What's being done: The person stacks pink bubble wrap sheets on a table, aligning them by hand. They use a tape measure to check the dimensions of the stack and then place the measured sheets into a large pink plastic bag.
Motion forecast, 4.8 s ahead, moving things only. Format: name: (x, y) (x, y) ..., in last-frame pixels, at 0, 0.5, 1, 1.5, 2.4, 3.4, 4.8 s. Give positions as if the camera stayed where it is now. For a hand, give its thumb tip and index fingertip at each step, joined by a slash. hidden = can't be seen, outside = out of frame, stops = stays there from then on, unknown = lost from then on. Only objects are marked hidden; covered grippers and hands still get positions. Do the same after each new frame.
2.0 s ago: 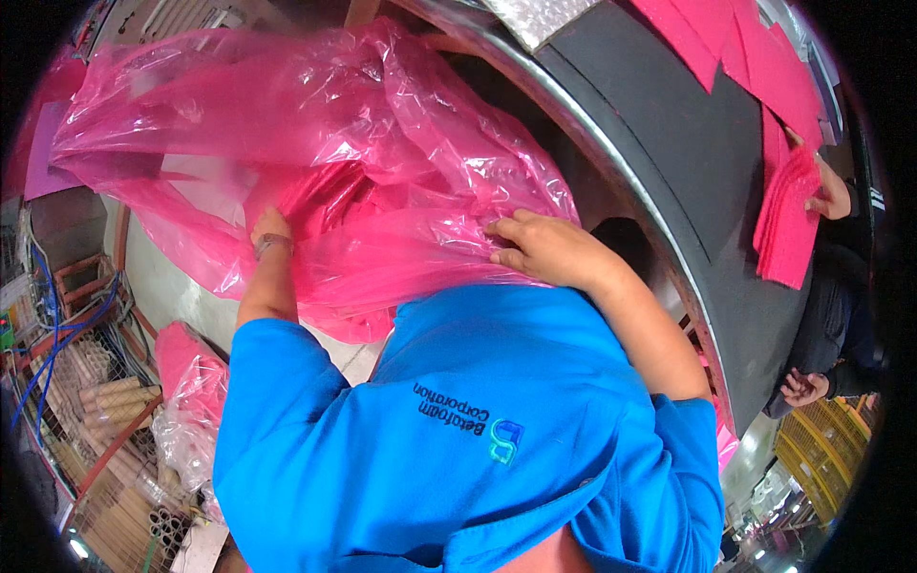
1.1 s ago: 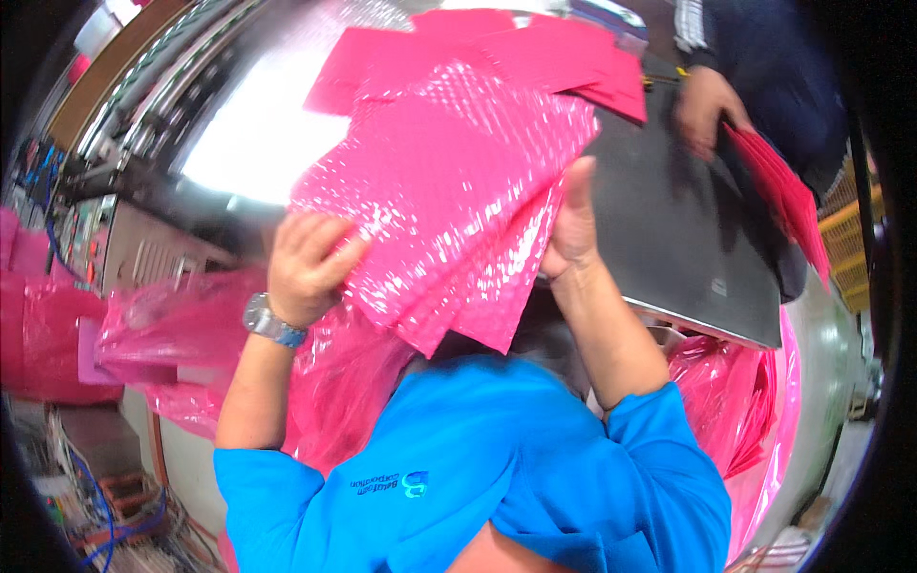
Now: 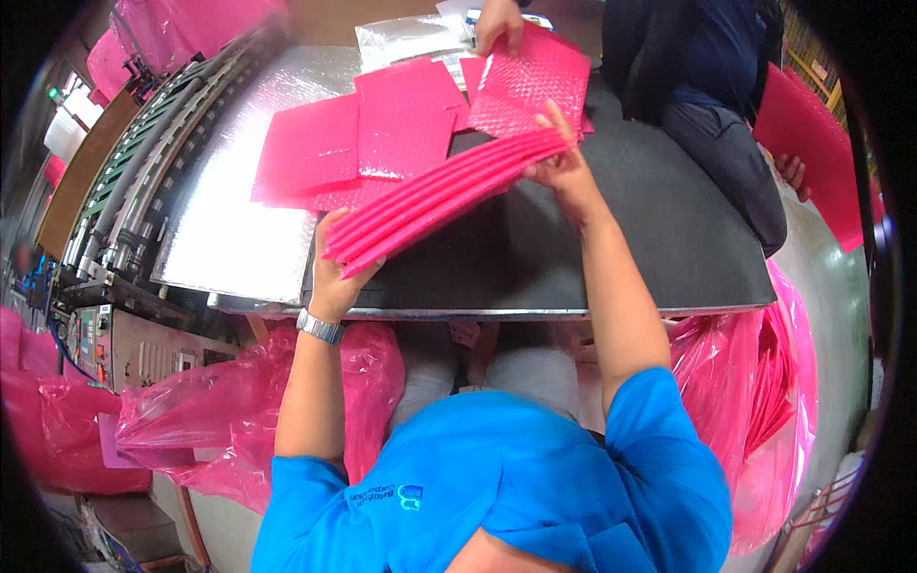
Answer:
stack of pink bubble wrap sheets: (444, 198) (426, 189) (423, 195) (534, 222) (756, 373) (750, 408) (750, 408)
large pink plastic bag: (748, 401) (748, 401) (748, 401) (748, 401) (748, 401) (757, 427) (712, 403)
left hand: (382, 253)/(357, 215) (371, 247)/(362, 221) (375, 243)/(355, 214) (379, 281)/(382, 264) (382, 281)/(384, 283) (753, 340)/(748, 326) (606, 285)/(615, 257)
right hand: (521, 167)/(552, 105) (500, 161)/(502, 127) (503, 164)/(508, 136) (626, 216)/(638, 189) (768, 369)/(785, 374) (632, 437)/(636, 418) (598, 381)/(606, 357)

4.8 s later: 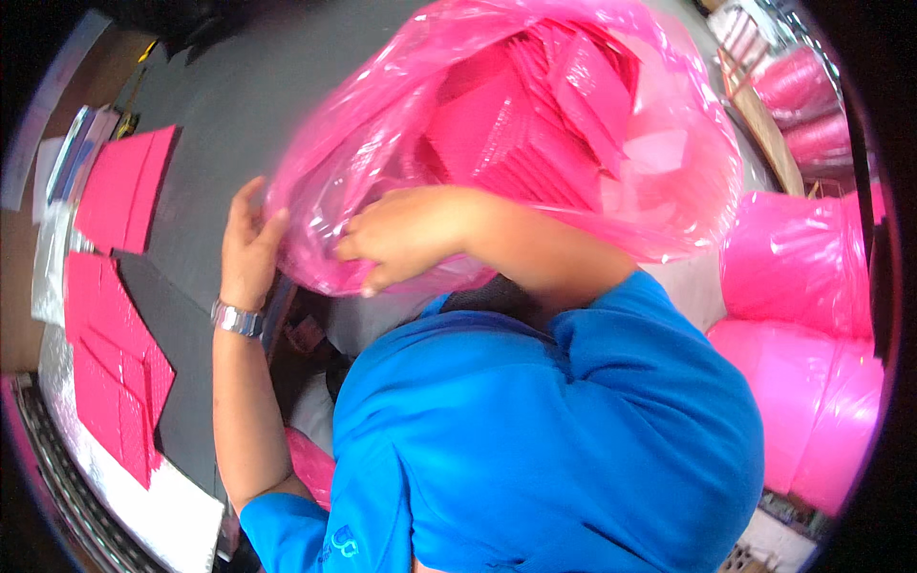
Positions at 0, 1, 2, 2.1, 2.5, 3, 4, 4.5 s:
stack of pink bubble wrap sheets: (115, 365) (120, 373) (125, 223) (98, 233) (215, 229) (65, 340) (123, 367) (129, 375)
large pink plastic bag: (516, 143) (534, 54) stops
left hand: (288, 211)/(271, 179) (120, 418)/(109, 442) (155, 342)/(146, 337) (162, 342)/(155, 331) (147, 292)/(152, 279) (144, 365)/(93, 372) (174, 362)/(136, 375) (184, 345)/(157, 355)
right hand: (376, 289)/(363, 256) (110, 293)/(136, 269) (129, 158)/(122, 149) (102, 150)/(93, 135) (246, 119)/(244, 101) (141, 212)/(119, 175) (127, 310)/(77, 291) (90, 406)/(81, 381)

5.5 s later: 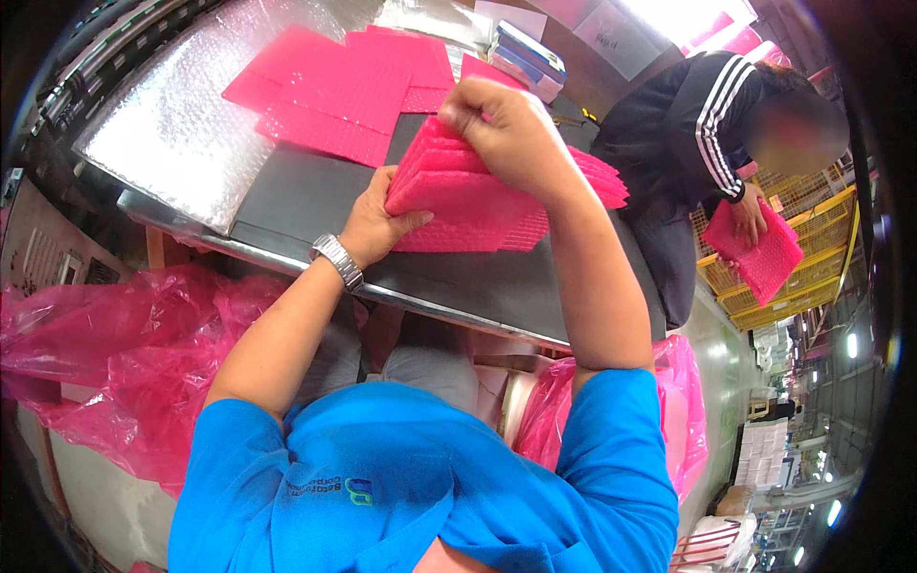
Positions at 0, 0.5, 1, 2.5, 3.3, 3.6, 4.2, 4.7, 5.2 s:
stack of pink bubble wrap sheets: (480, 189) (481, 190) (490, 191) (488, 222) (491, 214) (486, 210) (494, 208) (490, 211) (492, 225)
left hand: (430, 215)/(407, 175) (425, 218)/(404, 177) (422, 218)/(403, 180) (407, 230)/(394, 192) (402, 226)/(391, 189) (403, 225)/(395, 188) (403, 227)/(394, 191) (408, 232)/(397, 193) (416, 241)/(396, 200)
right hand: (458, 103)/(457, 103) (516, 143)/(521, 145) (601, 130)/(586, 145) (608, 173)/(601, 174) (608, 206)/(606, 212) (658, 236)/(644, 240) (653, 224)/(645, 220) (591, 233)/(591, 236) (588, 201)/(589, 202)

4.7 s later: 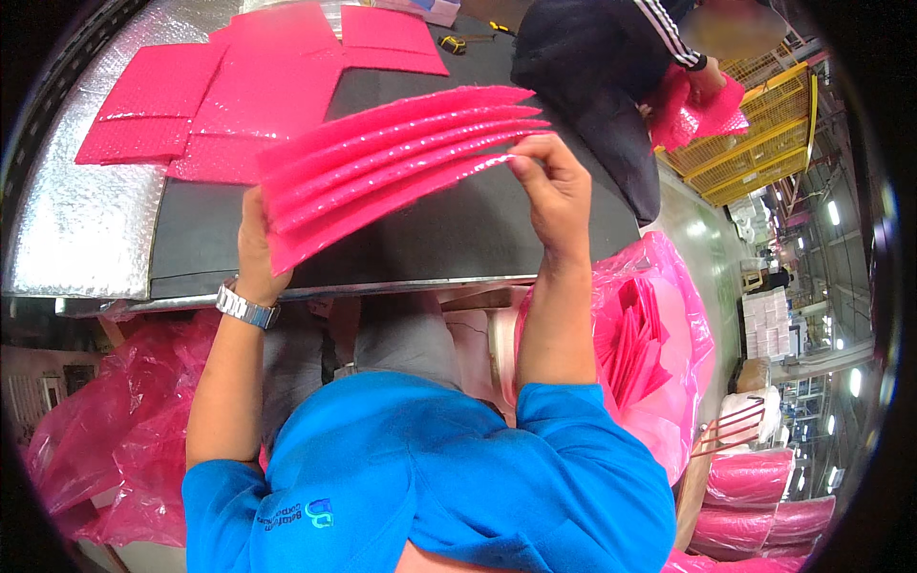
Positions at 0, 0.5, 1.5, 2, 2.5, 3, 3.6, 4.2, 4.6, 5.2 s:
stack of pink bubble wrap sheets: (390, 166) (398, 180) (445, 104) (404, 76) (392, 82) (357, 49) (388, 61) (471, 98) (680, 324) (649, 346)
left hand: (312, 219)/(286, 184) (326, 225)/(293, 189) (369, 139)/(358, 110) (373, 142)/(355, 115) (368, 142)/(350, 115) (301, 92)/(324, 95) (317, 98)/(357, 106) (372, 179)/(393, 172) (353, 194)/(358, 170) (240, 138)/(232, 116)
right hand: (517, 155)/(518, 159) (502, 120)/(505, 120) (507, 76)/(513, 84) (402, 52)/(421, 48) (364, 32)/(373, 31) (504, 103)/(492, 116) (413, 124)/(414, 149) (492, 162)/(519, 146) (665, 335)/(657, 327) (462, 178)/(476, 162)

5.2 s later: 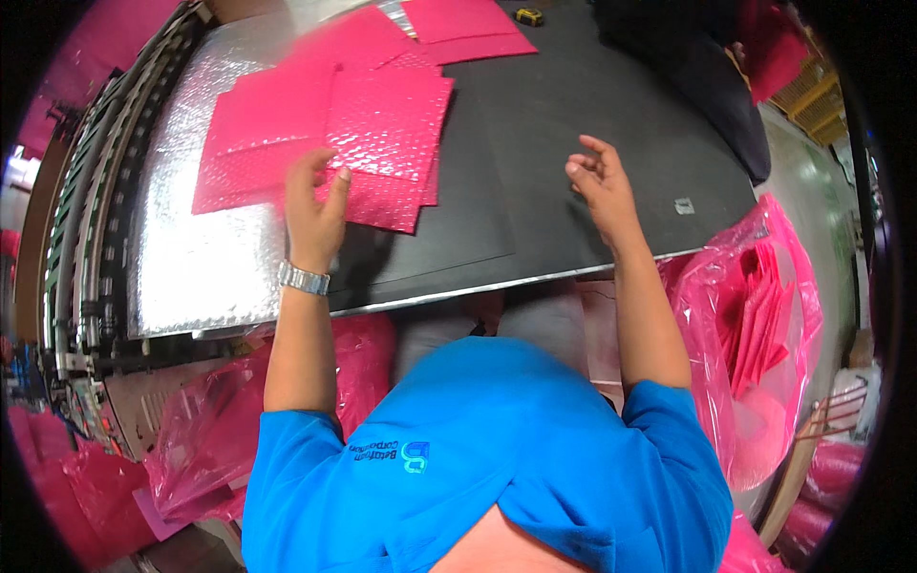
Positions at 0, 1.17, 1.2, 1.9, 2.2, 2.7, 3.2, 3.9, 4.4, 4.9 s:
stack of pink bubble wrap sheets: (337, 136) (461, 160) (464, 158) (481, 129) (462, 106) (498, 68) (508, 127) (516, 134) (514, 139) (533, 134)
left hand: (343, 170)/(328, 150) (407, 182)/(381, 132) (406, 185)/(377, 129) (399, 193)/(394, 149) (367, 160)/(335, 109) (400, 156)/(307, 108) (462, 172)/(427, 130) (470, 175)/(443, 145) (464, 178)/(433, 141) (457, 177)/(427, 139)
right hand: (569, 165)/(579, 143) (525, 170)/(536, 127) (531, 170)/(542, 123) (553, 174)/(588, 88) (528, 182)/(561, 92) (572, 134)/(590, 76) (534, 108)/(531, 36) (407, 147)/(429, 138) (600, 69)/(600, 98) (707, 111)/(691, 119)

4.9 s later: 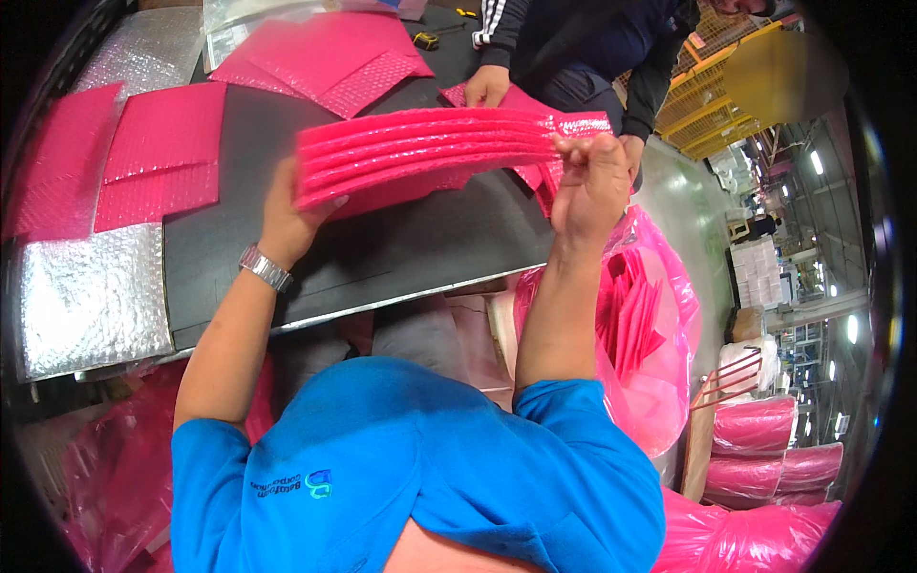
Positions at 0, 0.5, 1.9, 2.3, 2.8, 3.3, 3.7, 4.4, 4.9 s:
stack of pink bubble wrap sheets: (427, 155) (417, 155) (409, 158) (408, 158) (407, 156) (419, 154) (399, 155) (371, 186) (344, 180)
left hand: (344, 195)/(317, 155) (342, 198)/(315, 158) (343, 200)/(316, 158) (344, 198)/(318, 157) (342, 196)/(317, 159) (343, 201)/(322, 162) (336, 200)/(317, 159) (300, 211)/(282, 172) (271, 241)/(255, 213)
right hand: (599, 138)/(583, 145) (529, 146)/(535, 132) (496, 159)/(506, 133) (492, 147)/(502, 121) (502, 160)/(506, 144) (537, 142)/(546, 122) (499, 126)/(490, 109) (481, 161)/(470, 148) (548, 143)/(543, 113)

